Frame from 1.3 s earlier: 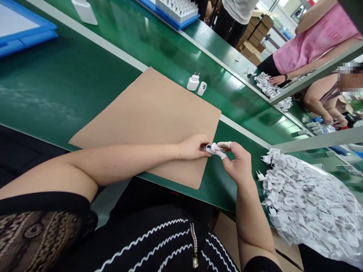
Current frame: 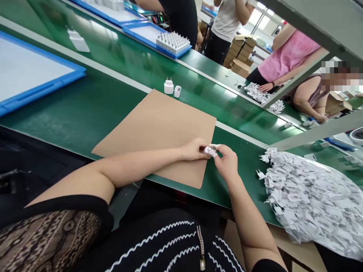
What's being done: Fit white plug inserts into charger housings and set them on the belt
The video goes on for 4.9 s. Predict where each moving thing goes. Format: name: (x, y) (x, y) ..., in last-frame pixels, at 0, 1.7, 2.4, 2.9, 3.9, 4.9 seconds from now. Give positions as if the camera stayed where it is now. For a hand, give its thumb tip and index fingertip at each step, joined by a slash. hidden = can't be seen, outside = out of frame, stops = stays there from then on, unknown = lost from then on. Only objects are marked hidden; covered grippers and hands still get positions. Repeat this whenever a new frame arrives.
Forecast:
white charger housing: (208, 150) (123, 55) stops
white charger housing: (178, 91) (167, 80) (216, 148) (205, 144) (196, 143) (218, 161)
white plug insert: hidden (244, 156) (223, 152) (218, 149) (211, 152) hidden
left hand: (210, 158)/(207, 155) (173, 86)/(170, 84) (210, 160)/(214, 140) (209, 161)/(209, 151) (208, 158)/(206, 153) (205, 160)/(202, 154)
right hand: (214, 153)/(209, 149) (241, 155)/(245, 152) (223, 150)/(221, 145) (217, 148)/(220, 143) (217, 155)/(211, 149) (278, 188)/(291, 186)

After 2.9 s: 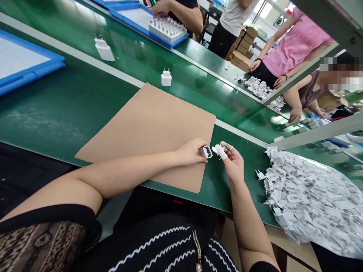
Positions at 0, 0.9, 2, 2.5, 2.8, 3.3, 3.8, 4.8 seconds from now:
white charger housing: (207, 152) (200, 152) (204, 157) (207, 157) (209, 158) (212, 158) (212, 99) (141, 56)
white charger housing: hidden (267, 133) (267, 133) (267, 133) (267, 133) (267, 133) (267, 133) (220, 145)
white plug insert: (219, 150) (211, 153) hidden hidden hidden hidden hidden hidden
left hand: (208, 163)/(208, 151) (208, 160)/(205, 154) (204, 161)/(201, 155) unknown
right hand: (218, 149)/(221, 143) (217, 156)/(211, 150) (278, 189)/(291, 187) (287, 184)/(304, 189) (268, 183)/(286, 183) (273, 184)/(274, 174) (229, 152)/(230, 146) (235, 150)/(236, 146)

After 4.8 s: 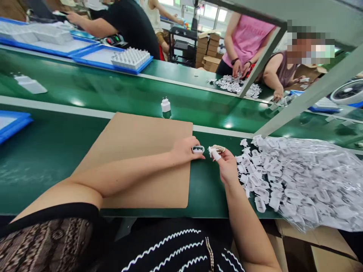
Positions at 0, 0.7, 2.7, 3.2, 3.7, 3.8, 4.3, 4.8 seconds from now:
white charger housing: (198, 150) (192, 162) (195, 166) (184, 142) (159, 95) (162, 95) (166, 104) (166, 104)
white plug insert: (214, 153) (198, 163) hidden hidden hidden hidden hidden hidden
white plug insert: hidden hidden (228, 162) (219, 160) (209, 158) stops
left hand: (204, 156)/(198, 149) (198, 170)/(197, 166) (199, 172)/(199, 165) (199, 143)/(191, 141) (174, 105)/(171, 105) (177, 108)/(168, 103) (185, 116)/(180, 106) (190, 124)/(189, 125)
right hand: (211, 151)/(213, 146) (200, 162)/(196, 158) (231, 163)/(227, 156) unknown

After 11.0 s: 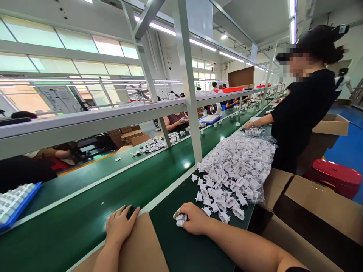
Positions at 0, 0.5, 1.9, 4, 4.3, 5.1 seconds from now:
left hand: (136, 208)/(130, 207) (129, 206)/(129, 205) (125, 205)/(120, 222) stops

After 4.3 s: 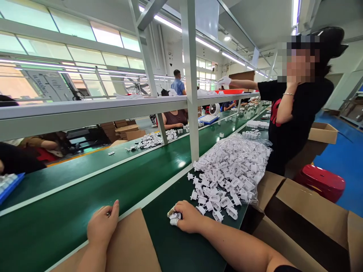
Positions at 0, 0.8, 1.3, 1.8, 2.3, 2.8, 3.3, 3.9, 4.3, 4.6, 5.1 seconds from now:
white plug insert: (175, 218) (175, 218) (175, 218) (175, 218) (176, 218) (174, 219) (172, 219) (171, 221) (170, 224) stops
right hand: (172, 224)/(168, 217) (172, 224)/(168, 218) (174, 224)/(168, 219) (172, 225)/(170, 221) (173, 225)/(170, 221) (173, 224)/(169, 220) (172, 225)/(166, 219) (174, 225)/(166, 223) (173, 227)/(164, 226) stops

